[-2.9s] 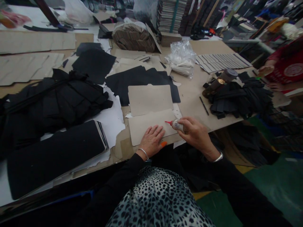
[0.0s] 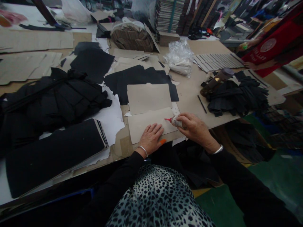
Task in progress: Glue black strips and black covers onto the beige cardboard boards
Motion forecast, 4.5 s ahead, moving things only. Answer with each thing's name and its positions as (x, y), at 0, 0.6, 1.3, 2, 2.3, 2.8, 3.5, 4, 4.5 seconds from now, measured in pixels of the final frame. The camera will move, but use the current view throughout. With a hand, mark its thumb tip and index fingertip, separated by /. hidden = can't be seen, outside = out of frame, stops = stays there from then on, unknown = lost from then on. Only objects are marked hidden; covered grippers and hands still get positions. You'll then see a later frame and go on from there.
glue bottle with red nozzle: (178, 122) (195, 113) (201, 120) (173, 101) (172, 102) (170, 102) (172, 105) stops
left hand: (164, 141)/(164, 130) (164, 141)/(164, 130) (163, 141)/(164, 130) (164, 142)/(164, 130) (164, 142)/(164, 130) (164, 141)/(164, 131) (164, 141)/(164, 131) (165, 143)/(165, 130) (158, 117)/(154, 110)
right hand: (179, 126)/(176, 121) (195, 117)/(201, 111) (209, 121)/(202, 119) (172, 105)/(174, 99) (171, 106)/(172, 100) (170, 106)/(170, 99) (173, 108)/(172, 102) stops

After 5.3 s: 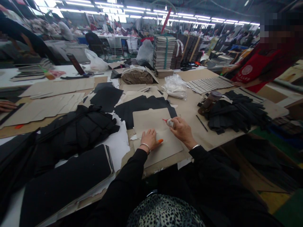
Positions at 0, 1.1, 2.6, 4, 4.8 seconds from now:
glue bottle with red nozzle: (171, 124) (156, 128) (150, 130) (149, 127) (203, 126)
right hand: (172, 127)/(171, 122) (158, 131)/(157, 124) (152, 133)/(150, 128) (151, 130)/(149, 125) (209, 125)/(200, 125)

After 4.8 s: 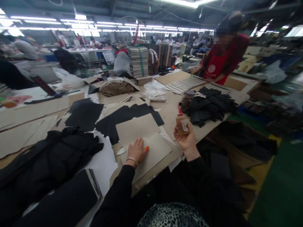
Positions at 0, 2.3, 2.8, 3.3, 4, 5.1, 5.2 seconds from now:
glue bottle with red nozzle: (182, 125) hidden hidden hidden (187, 134) stops
narrow black strip: hidden hidden hidden outside (157, 186) (147, 154) (147, 155)

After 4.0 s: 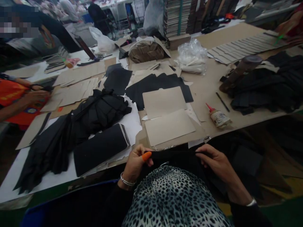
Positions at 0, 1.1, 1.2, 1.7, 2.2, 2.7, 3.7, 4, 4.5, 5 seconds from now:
narrow black strip: (173, 154) (167, 126) stops
left hand: (151, 153)/(146, 155) (152, 132)/(149, 130) stops
right hand: (195, 154)/(194, 152) (185, 119)/(186, 116) stops

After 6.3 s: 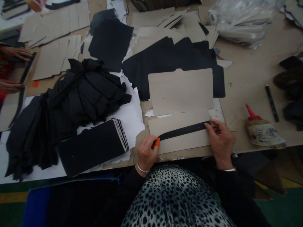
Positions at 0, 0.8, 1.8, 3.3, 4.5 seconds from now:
left hand: (157, 141)/(159, 140) (155, 136)/(155, 134) (155, 136)/(156, 134) (155, 136)/(154, 132) (155, 136)/(154, 132)

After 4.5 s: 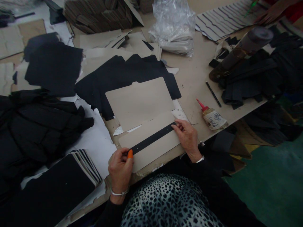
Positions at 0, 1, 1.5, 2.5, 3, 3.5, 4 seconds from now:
left hand: (130, 154)/(129, 150) (129, 155)/(130, 152) (129, 154)/(129, 152) (130, 152)/(129, 151) (129, 153)/(130, 152) (155, 167)/(140, 152) (157, 165)/(141, 149)
right hand: (173, 125)/(174, 121) (173, 127)/(175, 122) (173, 127)/(175, 122) (173, 126)/(174, 121) (174, 128)/(170, 125) (162, 153)/(163, 132) (162, 151)/(164, 132)

